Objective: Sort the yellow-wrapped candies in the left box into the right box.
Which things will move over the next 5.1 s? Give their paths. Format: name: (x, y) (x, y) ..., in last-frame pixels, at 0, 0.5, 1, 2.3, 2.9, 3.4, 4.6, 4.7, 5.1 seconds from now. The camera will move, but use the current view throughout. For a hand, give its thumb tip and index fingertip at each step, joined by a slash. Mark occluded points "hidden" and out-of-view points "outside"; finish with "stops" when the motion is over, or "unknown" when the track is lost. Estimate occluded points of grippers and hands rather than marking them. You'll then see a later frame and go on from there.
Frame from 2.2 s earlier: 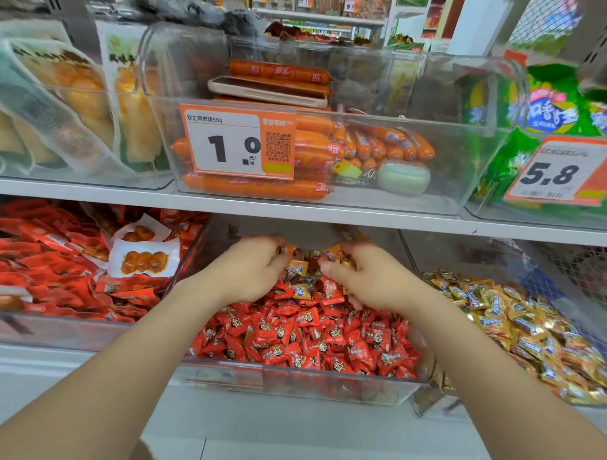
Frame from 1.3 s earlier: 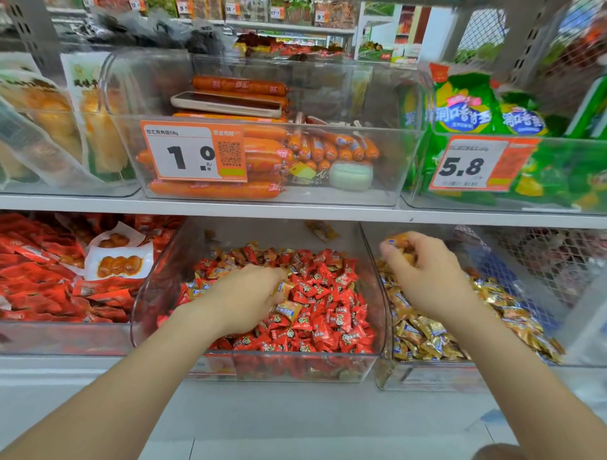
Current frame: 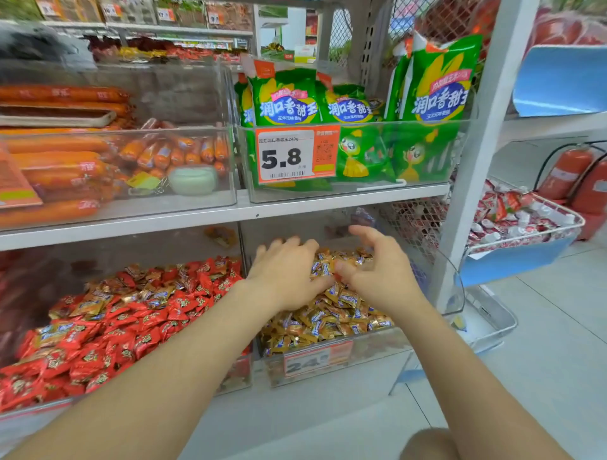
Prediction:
handful of red and yellow candies: hidden hidden (159, 278) (125, 334) (122, 319) hidden hidden hidden hidden
bunch of yellow-wrapped candies: hidden hidden hidden hidden hidden hidden (142, 314) (139, 310) (146, 292)
left hand: (332, 278)/(313, 255) (147, 287)/(145, 286) (133, 258)/(116, 265) (116, 356)/(121, 302) (100, 354)/(106, 292) (106, 354)/(98, 323) (15, 369)/(51, 344) (50, 359)/(58, 343) (75, 348)/(59, 353)
right hand: (338, 263)/(346, 229) (193, 315)/(181, 298) (144, 295)/(196, 258) (138, 377)/(104, 302) (155, 348)/(141, 275) (143, 374)/(136, 357) (130, 334)/(125, 320) (127, 323)/(123, 310) (140, 276)/(133, 278)

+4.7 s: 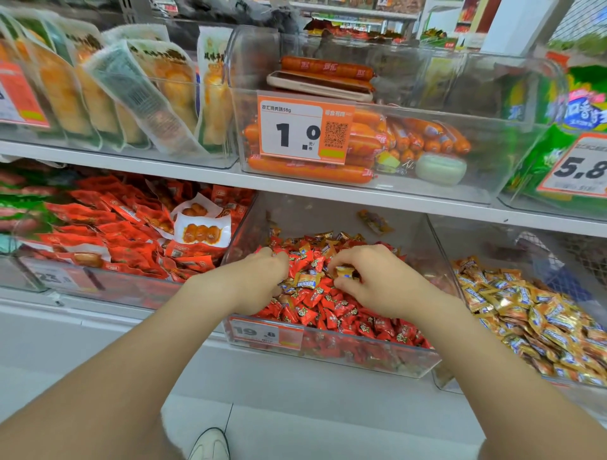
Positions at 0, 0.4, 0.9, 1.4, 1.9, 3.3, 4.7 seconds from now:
bunch of yellow-wrapped candies: (343, 272) (362, 259) (363, 274) (374, 281) hidden hidden hidden
bunch of yellow-wrapped candies: hidden hidden (294, 271) (292, 297) hidden hidden hidden
left hand: (273, 287)/(277, 277) (292, 285)/(278, 285) (304, 262)/(287, 278) (305, 323)/(290, 292) (300, 301)/(293, 289) (295, 305)/(288, 301) (301, 273)/(292, 269)
right hand: (334, 280)/(328, 267) (361, 245)/(352, 244) (352, 264)/(337, 258) (344, 239)/(357, 274) (337, 301)/(347, 297) (353, 246)/(372, 269) (331, 262)/(346, 275)

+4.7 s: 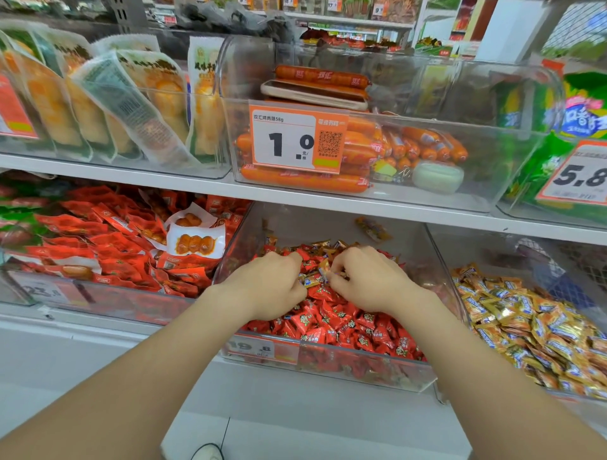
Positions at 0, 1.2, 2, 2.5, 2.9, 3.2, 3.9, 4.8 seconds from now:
handful of red and yellow candies: hidden hidden hidden hidden hidden hidden (328, 251) (320, 298)
left hand: (297, 283)/(288, 280) (311, 260)/(310, 265) (531, 314)/(516, 295) (550, 322)/(528, 289) (391, 274)/(375, 272) (313, 255)/(270, 248) (320, 223)/(313, 235) (321, 327)/(316, 279)
right hand: (328, 272)/(343, 285) (370, 274)/(366, 271) (530, 328)/(517, 292) (556, 293)/(538, 285) (461, 273)/(440, 268) (351, 279)/(380, 266) (323, 278)/(333, 249) (327, 347)/(310, 276)

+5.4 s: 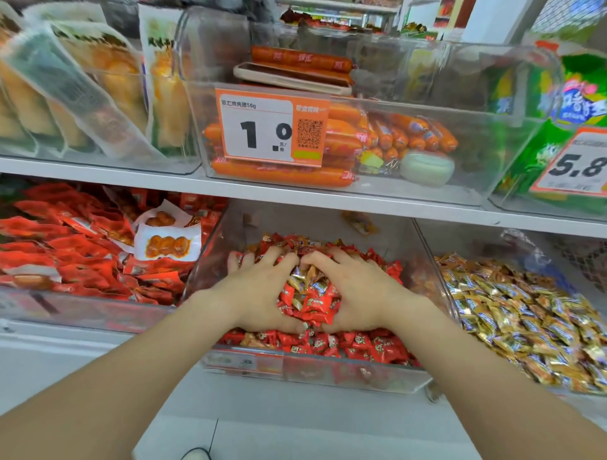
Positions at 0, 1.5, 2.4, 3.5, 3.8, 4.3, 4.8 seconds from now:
bunch of yellow-wrapped candies: hidden (352, 263) (297, 297) hidden hidden (330, 267) (340, 259)
bunch of yellow-wrapped candies: hidden (288, 270) hidden hidden hidden hidden (291, 254)
left hand: (309, 332)/(297, 261) (287, 267)/(298, 273) (265, 348)/(266, 340) (260, 271)/(269, 262) (271, 289)/(273, 278) (295, 293)/(287, 287) (297, 249)/(288, 254)
right hand: (315, 334)/(303, 264) (349, 254)/(340, 252) (263, 311)/(279, 310) (323, 262)/(334, 274) (314, 290)/(314, 281) (325, 268)/(326, 267) (329, 256)/(333, 258)

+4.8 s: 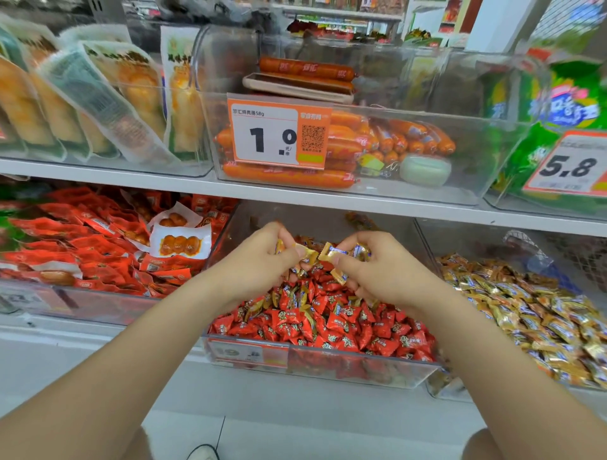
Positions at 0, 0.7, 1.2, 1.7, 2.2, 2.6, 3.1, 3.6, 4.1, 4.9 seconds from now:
bunch of yellow-wrapped candies: (343, 257) (556, 297) hidden hidden hidden hidden hidden hidden hidden hidden
bunch of yellow-wrapped candies: (296, 252) (519, 279) hidden hidden hidden hidden hidden hidden hidden hidden
bunch of yellow-wrapped candies: hidden hidden hidden (365, 295) (353, 272) (345, 269) (351, 279) hidden hidden hidden
bunch of yellow-wrapped candies: hidden hidden hidden hidden (311, 293) (310, 300) (302, 280) hidden hidden (285, 269)
left hand: (302, 247)/(294, 252) (525, 283)/(532, 275) (423, 287)/(417, 290) (306, 327)/(308, 289) (315, 305)/(322, 290) (325, 321)/(326, 300) (313, 290)/(318, 284) (292, 287)/(298, 298) (309, 322)/(292, 302) (292, 259)/(300, 266)
right hand: (333, 254)/(337, 256) (548, 301)/(539, 278) (489, 272)/(473, 268) (381, 307)/(351, 290) (348, 283)/(356, 281) (350, 264)/(347, 275) (347, 262)/(333, 268) (374, 292)/(365, 299) (333, 323)/(351, 313) (343, 262)/(320, 270)

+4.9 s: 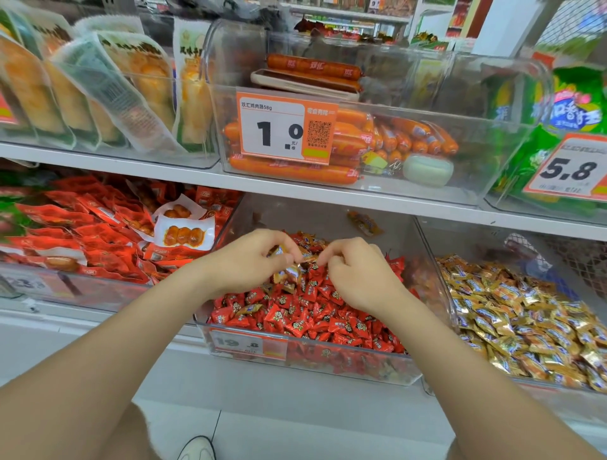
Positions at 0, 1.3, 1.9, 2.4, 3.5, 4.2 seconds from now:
bunch of yellow-wrapped candies: hidden hidden (298, 265) (325, 253) hidden hidden
bunch of yellow-wrapped candies: (286, 264) hidden hidden hidden (520, 292) hidden
left hand: (293, 253)/(301, 261) (281, 295)/(259, 281) (272, 243)/(275, 238) (302, 278)/(295, 269) (542, 296)/(532, 303) (360, 277)/(345, 268)
right hand: (344, 259)/(321, 265) (327, 217)/(321, 245) (290, 276)/(295, 256) (314, 252)/(321, 252) (520, 319)/(500, 275) (423, 284)/(405, 274)

